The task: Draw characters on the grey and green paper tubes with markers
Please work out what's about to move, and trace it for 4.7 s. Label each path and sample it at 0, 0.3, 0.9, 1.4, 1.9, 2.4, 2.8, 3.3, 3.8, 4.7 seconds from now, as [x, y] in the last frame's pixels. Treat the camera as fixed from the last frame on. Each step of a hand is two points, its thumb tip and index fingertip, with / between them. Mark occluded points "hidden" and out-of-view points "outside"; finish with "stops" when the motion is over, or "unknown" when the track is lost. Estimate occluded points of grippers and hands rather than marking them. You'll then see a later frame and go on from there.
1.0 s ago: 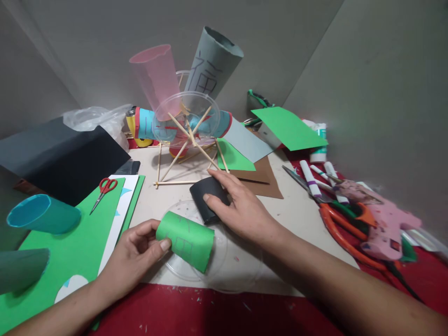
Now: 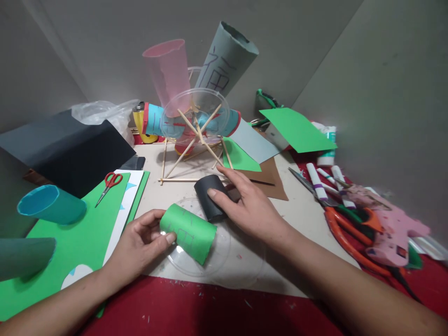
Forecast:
green paper tube: [189, 233] [190, 235] [183, 239] [184, 233] [183, 225] [184, 225] [184, 231] [186, 233] [186, 237] [181, 236]
black paper tube: [211, 197] [211, 198] [203, 197] [206, 190] [214, 189] [217, 188] [217, 191] [219, 191] [214, 195] [245, 234]
light blue paper tube: [52, 204] [52, 204] [52, 204] [48, 214] [110, 250] [210, 307] [223, 300] stops
short grey paper tube: [25, 258] [25, 258] [25, 258] [25, 258] [25, 258] [25, 258] [25, 258] [25, 258] [39, 254] [133, 194]
left hand: [178, 234]/[178, 220] [179, 239]/[176, 220] [154, 226]/[155, 206] [47, 226]/[51, 222] unknown
right hand: [210, 190]/[214, 168] [211, 195]/[212, 164] [196, 251]/[178, 217] [188, 243]/[181, 205] [187, 238]/[183, 200] [187, 234]/[184, 200] [190, 235]/[185, 206] [191, 235]/[186, 207] [191, 234]/[186, 210] [206, 257]/[189, 173]

